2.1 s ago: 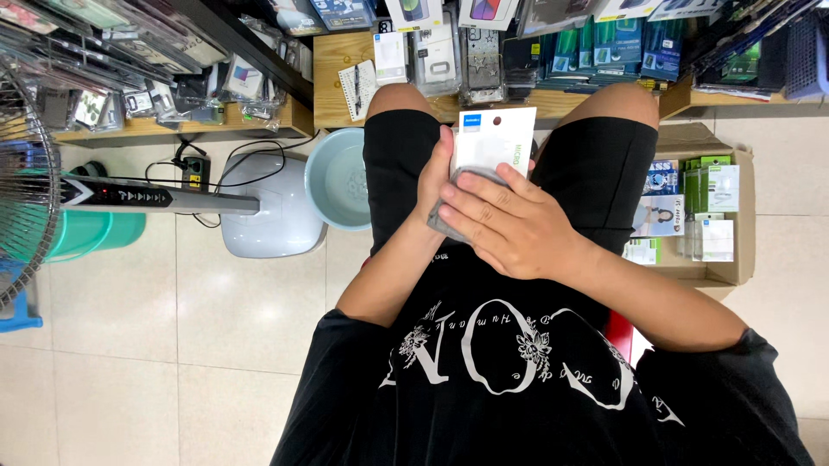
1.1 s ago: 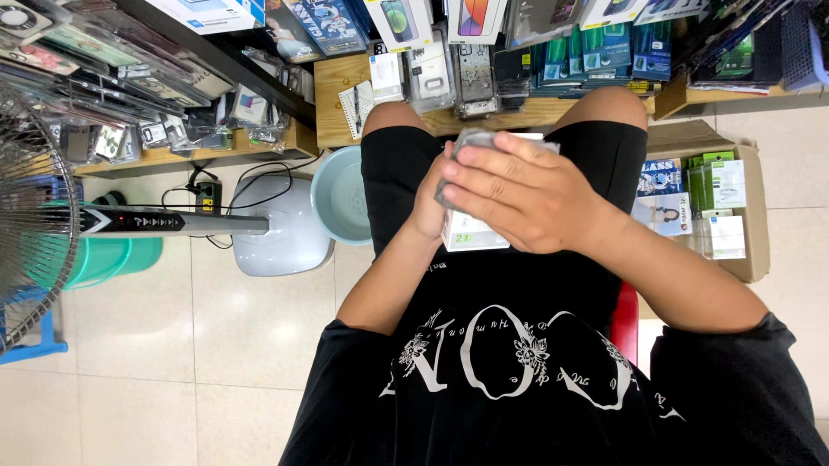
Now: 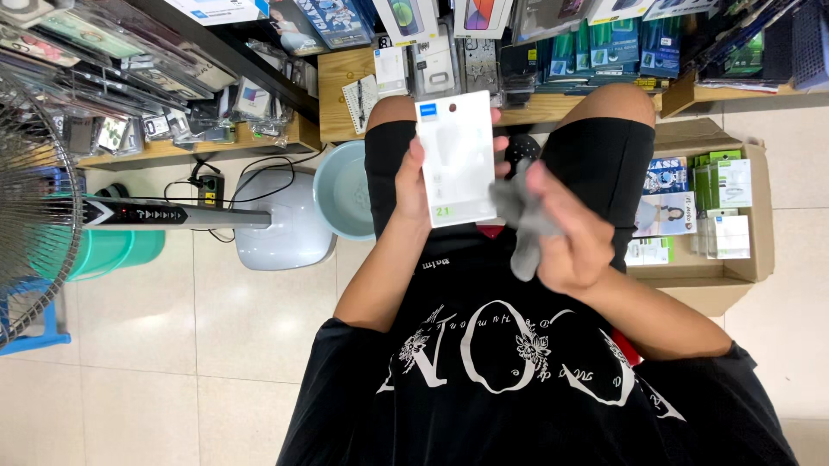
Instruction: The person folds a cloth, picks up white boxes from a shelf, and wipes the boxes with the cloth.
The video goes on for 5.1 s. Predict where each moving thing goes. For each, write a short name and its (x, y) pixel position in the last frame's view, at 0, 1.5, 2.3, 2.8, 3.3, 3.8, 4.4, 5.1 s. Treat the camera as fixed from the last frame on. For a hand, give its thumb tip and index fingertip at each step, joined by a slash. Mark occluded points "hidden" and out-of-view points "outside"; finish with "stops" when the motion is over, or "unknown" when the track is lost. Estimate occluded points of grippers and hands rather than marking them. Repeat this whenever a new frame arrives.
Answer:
white charger box: (457, 160) (469, 191) (454, 169) (467, 188) (468, 198) (470, 210) (478, 192) (455, 164)
gray cloth: (523, 217) (499, 189) (443, 261) (478, 211) (499, 172) (470, 173) (501, 156) (485, 130)
left hand: (412, 136)/(462, 105) (452, 155)/(478, 133) (415, 169)/(460, 135) (444, 233)/(469, 167) (444, 228)/(465, 168) (460, 200)/(471, 156) (460, 219)/(470, 170) (415, 148)/(465, 109)
right hand: (543, 231)/(537, 196) (507, 196)/(511, 153) (464, 282)/(437, 275) (476, 227)/(456, 214) (514, 173)/(491, 159) (481, 193)/(455, 181) (525, 166)/(493, 148) (497, 178)/(490, 137)

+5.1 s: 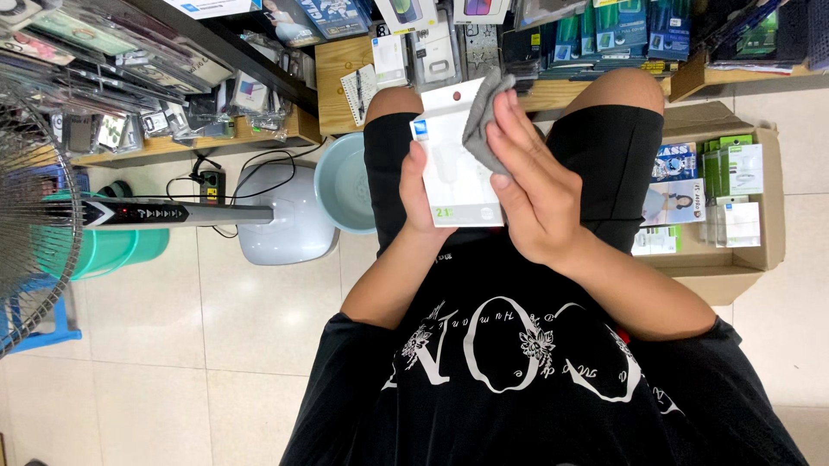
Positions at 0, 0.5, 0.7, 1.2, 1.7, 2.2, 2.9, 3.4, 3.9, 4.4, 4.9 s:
white charger box: (456, 158) (438, 117) (442, 117) (446, 102) (462, 128) (489, 136) (485, 173) (456, 145) (462, 85) (484, 66) (488, 64)
gray cloth: (486, 123) (495, 203) (533, 167) (507, 148) (553, 147) (477, 173) (499, 125) (469, 222) (607, 9) outside (559, 14)
left hand: (414, 142)/(465, 100) (393, 100)/(443, 65) (387, 100)/(440, 64) (418, 109)/(371, 73) (405, 94)/(455, 66) (444, 127)/(488, 142) (449, 121)/(499, 126) (413, 116)/(470, 105) (438, 65)/(449, 65) (471, 47)/(467, 63) (476, 55)/(465, 55)
right hand: (499, 173)/(491, 131) (515, 212)/(504, 185) (556, 173)/(562, 135) (516, 156)/(533, 115) (566, 168)/(574, 122) (461, 218)/(434, 200) (499, 161)/(480, 146) (471, 238)/(449, 229) outside outside outside

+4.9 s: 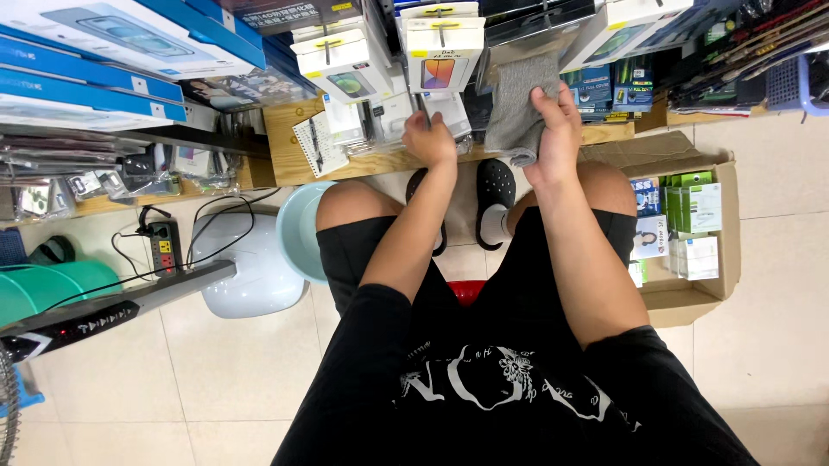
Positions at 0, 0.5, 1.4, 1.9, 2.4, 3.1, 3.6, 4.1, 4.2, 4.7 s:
white charger box: (449, 116) hidden hidden (441, 133) stops
gray cloth: (521, 106) (456, 134) (446, 133) (448, 132) (433, 138) (424, 151) (429, 127) (410, 137) (408, 138) (417, 164)
left hand: (436, 111)/(424, 110) (440, 119)/(432, 131) (409, 141)/(407, 144) (408, 125)/(412, 128) (418, 102)/(411, 120) (390, 166)/(370, 156) (374, 138)/(324, 129) (364, 138)/(338, 120) (360, 144)/(333, 122) (305, 134)/(298, 139)
right hand: (535, 91)/(540, 78) (491, 114)/(486, 94) (486, 116)/(486, 114) (493, 109)/(499, 102) (504, 103)/(491, 117) (478, 156)/(482, 117) (525, 85)/(530, 103) (498, 108)/(515, 120) (508, 107)/(513, 115) (527, 107)/(567, 110)

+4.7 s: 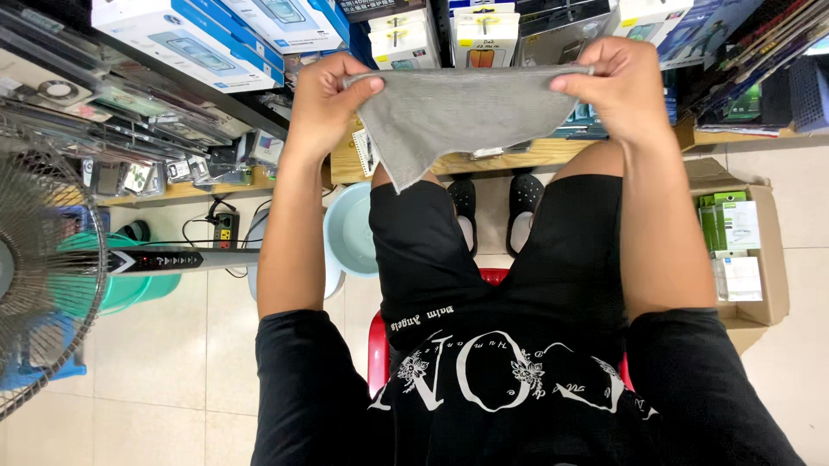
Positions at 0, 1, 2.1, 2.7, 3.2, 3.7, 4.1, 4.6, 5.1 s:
gray cloth: (460, 114) (510, 192) (481, 153) (511, 137) (513, 146) (503, 169) (547, 195) (477, 212) (464, 248)
white charger box: (396, 117) (396, 117) (396, 117) (396, 117) (383, 133) (311, 156) (453, 203) (461, 235) (429, 210)
left hand: (379, 77)/(373, 82) (487, 176)/(489, 172) (448, 109)/(445, 118) (398, 131)/(379, 135) (390, 144)/(374, 153) (346, 184)/(326, 145) (431, 202)/(469, 174) (460, 208)/(493, 191) (426, 200)/(465, 198)
right hand: (552, 76)/(585, 76) (513, 151)/(498, 149) (498, 125)/(484, 125) (518, 115)/(517, 120) (519, 122)/(515, 131) (510, 142)/(507, 147) (555, 191)/(547, 192) (458, 257)/(471, 207) (457, 284)/(432, 257)

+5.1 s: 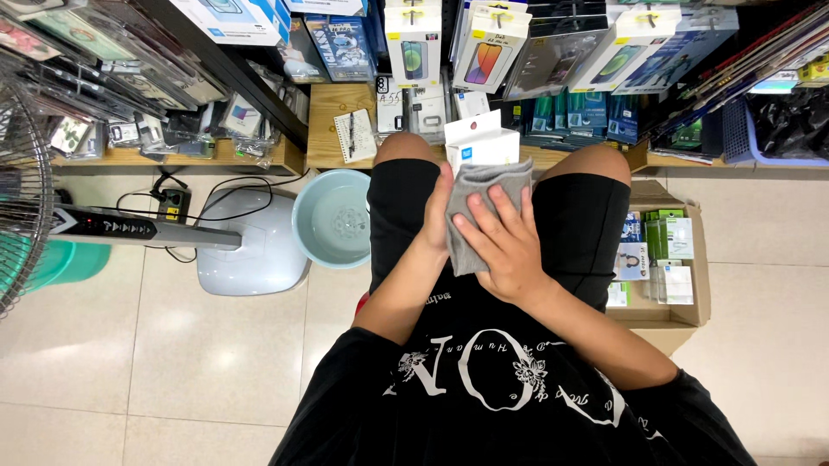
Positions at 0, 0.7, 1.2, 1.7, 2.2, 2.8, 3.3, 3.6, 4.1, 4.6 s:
gray cloth: (486, 211) (569, 229) (522, 192) (511, 160) (504, 210) (571, 216) (524, 201) (544, 189) (530, 208) (541, 184)
white charger box: (481, 155) (466, 158) (502, 144) (481, 187) (478, 165) (484, 170) (496, 197) (511, 203) (510, 178) (513, 198)
left hand: (454, 159)/(490, 162) (427, 147)/(477, 128) (462, 191)/(493, 178) (457, 172)/(500, 165) (438, 164)/(494, 157) (458, 180)/(475, 145) (491, 218)/(504, 164) (489, 230)/(508, 177) (500, 219)/(510, 171) (494, 224)/(504, 175)
right hand: (474, 248)/(453, 218) (599, 214)/(593, 213) (479, 228)/(457, 191) (510, 195)/(490, 154) (487, 240)/(467, 211) (592, 214)/(587, 206) (528, 217)/(500, 195) (553, 204)/(521, 184) (533, 227)/(508, 204) (540, 205)/(518, 182)

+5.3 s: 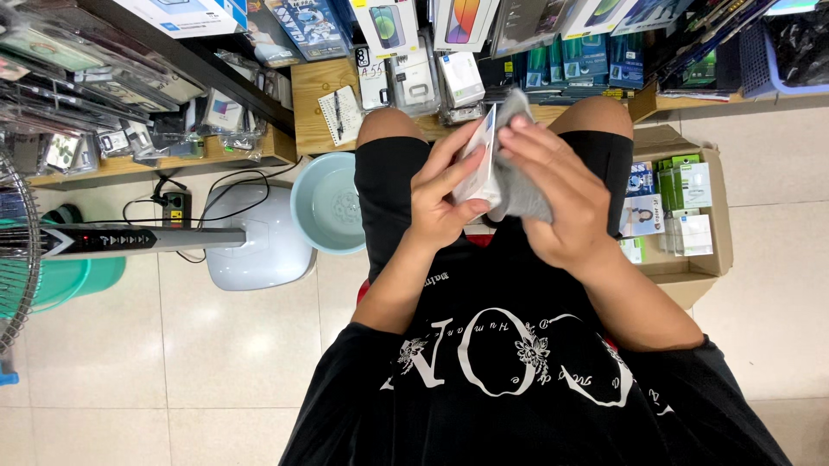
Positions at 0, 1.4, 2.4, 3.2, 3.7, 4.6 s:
gray cloth: (521, 162) (477, 163) (562, 148) (490, 201) (540, 202) (488, 202)
white charger box: (478, 166) (449, 130) (456, 156) (447, 157) (453, 158) (442, 154)
left hand: (486, 206)/(480, 148) (427, 154)/(462, 129) (423, 148)/(452, 117) (406, 146)/(437, 122) (412, 139)/(441, 123) (404, 148)/(422, 122)
right hand: (526, 174)/(501, 151) (443, 211)/(430, 171) (586, 139)/(573, 125) (482, 230)/(478, 196) (568, 193)/(556, 150) (477, 225)/(483, 193)

